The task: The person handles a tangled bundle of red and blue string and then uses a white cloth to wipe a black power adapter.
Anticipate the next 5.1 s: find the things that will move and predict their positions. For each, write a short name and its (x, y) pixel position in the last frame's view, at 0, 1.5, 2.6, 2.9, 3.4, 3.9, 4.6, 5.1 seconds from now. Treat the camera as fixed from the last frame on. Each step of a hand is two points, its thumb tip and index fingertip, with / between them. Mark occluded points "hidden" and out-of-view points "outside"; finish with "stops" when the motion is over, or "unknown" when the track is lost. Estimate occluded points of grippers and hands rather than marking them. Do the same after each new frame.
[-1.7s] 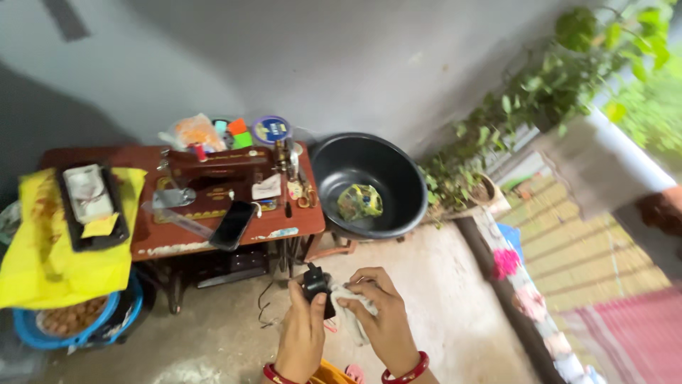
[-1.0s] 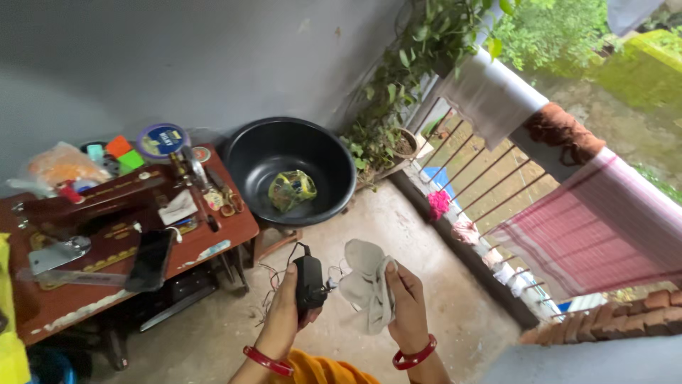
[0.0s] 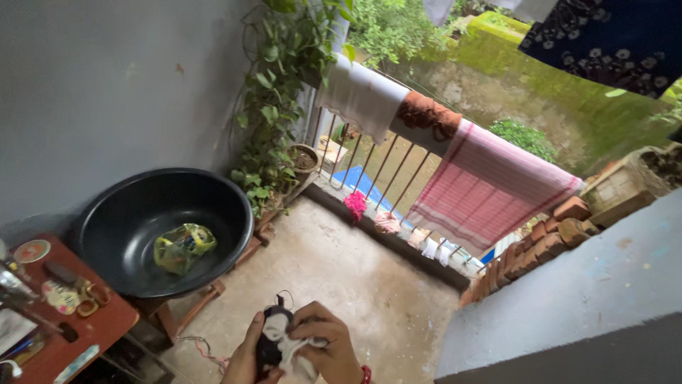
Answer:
black power adapter with cord: (271, 339) outside outside outside outside outside outside outside
white cloth: (290, 347) outside outside outside outside outside outside outside
left hand: (258, 322)/(278, 331) outside outside outside outside outside outside outside
right hand: (297, 352)/(293, 338) outside outside outside/(189, 378) outside outside outside outside

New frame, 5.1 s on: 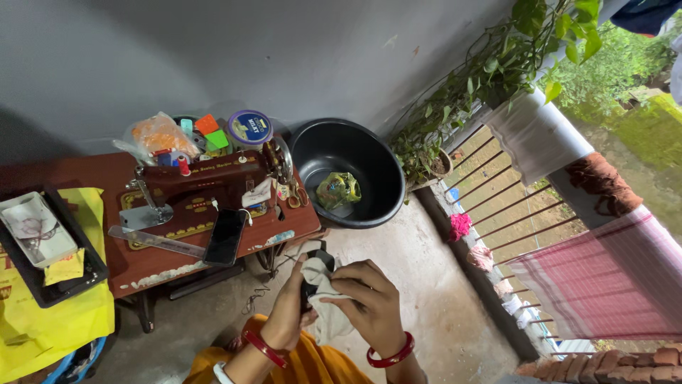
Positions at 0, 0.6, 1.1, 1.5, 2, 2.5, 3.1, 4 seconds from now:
black power adapter with cord: (309, 284) (308, 271) (302, 270) (293, 269) (275, 274) (258, 275) (192, 284) (211, 282)
white cloth: (326, 299) (350, 281) (336, 294) (333, 294) (324, 302) (298, 299) (252, 294) (250, 291)
left hand: (299, 261)/(321, 277) (294, 254)/(310, 286) (287, 255)/(313, 281) (272, 258)/(302, 279) (258, 276)/(284, 268) (248, 290)/(261, 259) (186, 303)/(224, 265) (185, 293)/(225, 266)
right hand: (325, 299)/(334, 283) (368, 265)/(354, 250) (359, 261)/(343, 256) (354, 267)/(348, 254) (302, 307)/(328, 295) (291, 303)/(289, 292) (262, 294)/(242, 282) (253, 292)/(245, 283)

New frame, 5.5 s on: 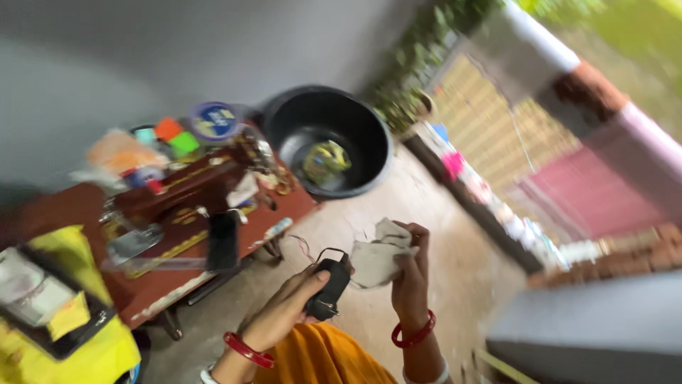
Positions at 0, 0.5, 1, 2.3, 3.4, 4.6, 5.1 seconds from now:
black power adapter with cord: (328, 288) (337, 293) (354, 289) (386, 238) (377, 254) stops
white cloth: (379, 256) (356, 314) (359, 312) (405, 295) (401, 289) stops
left hand: (320, 273)/(337, 278) (327, 255)/(337, 285) (352, 307)/(355, 310) (399, 256)/(402, 256) (392, 239)/(400, 237) (410, 249)/(416, 254) (409, 259)/(416, 267)
right hand: (398, 256)/(404, 228) (351, 317)/(352, 302) (359, 314)/(360, 307) (404, 279)/(402, 281) (400, 275)/(397, 277) (407, 268)/(403, 269) (405, 270)/(401, 270)

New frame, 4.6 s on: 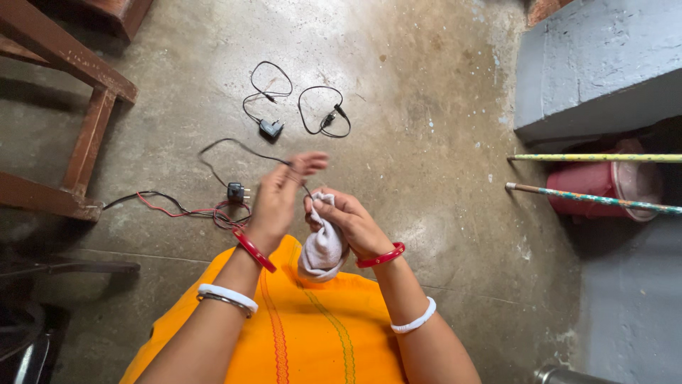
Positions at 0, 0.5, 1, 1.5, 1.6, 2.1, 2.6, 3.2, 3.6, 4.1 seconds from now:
black power adapter with cord: (235, 193) (240, 194) (240, 198) (239, 198) (237, 199) (234, 188) (152, 214) hidden hidden hidden
white cloth: (322, 243) (323, 243) (326, 247) (321, 264) (317, 275) (302, 306) outside hidden hidden hidden
left hand: (298, 155)/(324, 157) (314, 175)/(339, 182) (316, 174)/(333, 180) (284, 176)/(302, 175) (309, 211)/(323, 211) (278, 260)/(297, 265) outside/(279, 365) unknown
right hand: (317, 204)/(309, 210) (317, 202)/(309, 208) (316, 211)/(310, 215) (310, 229)/(304, 235) (311, 238)/(300, 240) (300, 296)/(292, 282) outside unknown

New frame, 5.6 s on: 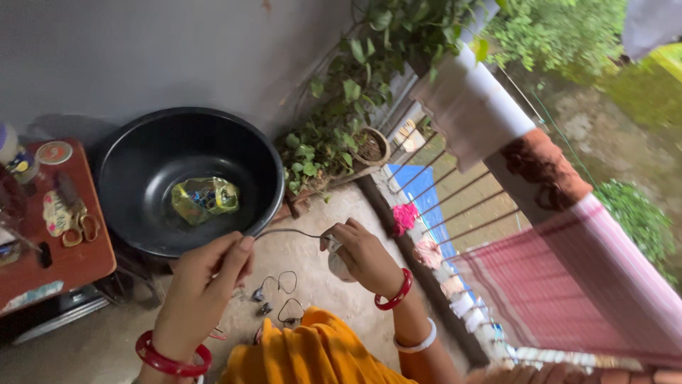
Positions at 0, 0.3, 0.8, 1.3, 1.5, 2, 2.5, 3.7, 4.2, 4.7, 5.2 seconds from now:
black power adapter with cord: (265, 308) (271, 256) (278, 193) (253, 202) (256, 197) hidden hidden (264, 356) (343, 345) (379, 370) outside
white cloth: (340, 262) (318, 239) (288, 208) (254, 196) (249, 216) (224, 211) stops
left hand: (251, 241)/(255, 268) (279, 222)/(264, 220) (271, 193)/(274, 203) (261, 205)/(268, 219) (257, 207)/(265, 220) (264, 205)/(266, 202) (271, 216)/(254, 198) (194, 336)/(180, 328) (285, 359)/(302, 356) (320, 369)/(318, 365) (353, 330)/(361, 329)
right hand: (339, 253)/(324, 244) (297, 231)/(285, 224) (301, 189)/(281, 188) (266, 187)/(253, 179) (272, 190)/(255, 188) (274, 168)/(271, 182) (263, 212)/(264, 225) (247, 317)/(264, 325) (344, 309)/(350, 319) (361, 295)/(369, 295) (362, 340)/(356, 332)

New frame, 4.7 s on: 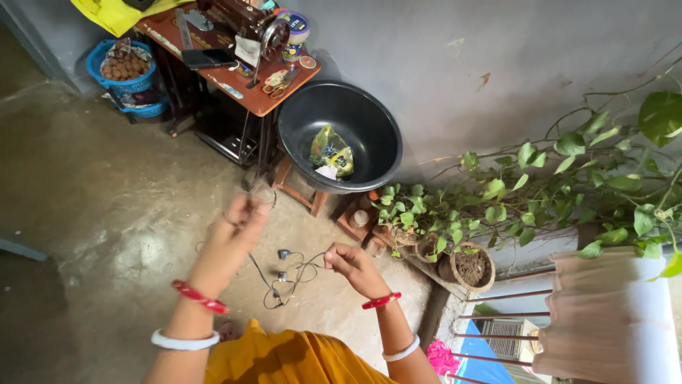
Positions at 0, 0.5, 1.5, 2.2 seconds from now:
black power adapter with cord: (276, 292) (264, 291) (258, 281) (258, 262)
left hand: (262, 208)/(263, 215) (298, 251)/(301, 263) (277, 223)/(279, 239) (256, 197)/(269, 206)
right hand: (328, 257)/(332, 269) (296, 238)/(299, 232) (309, 227)/(307, 217) (281, 235)/(280, 251)

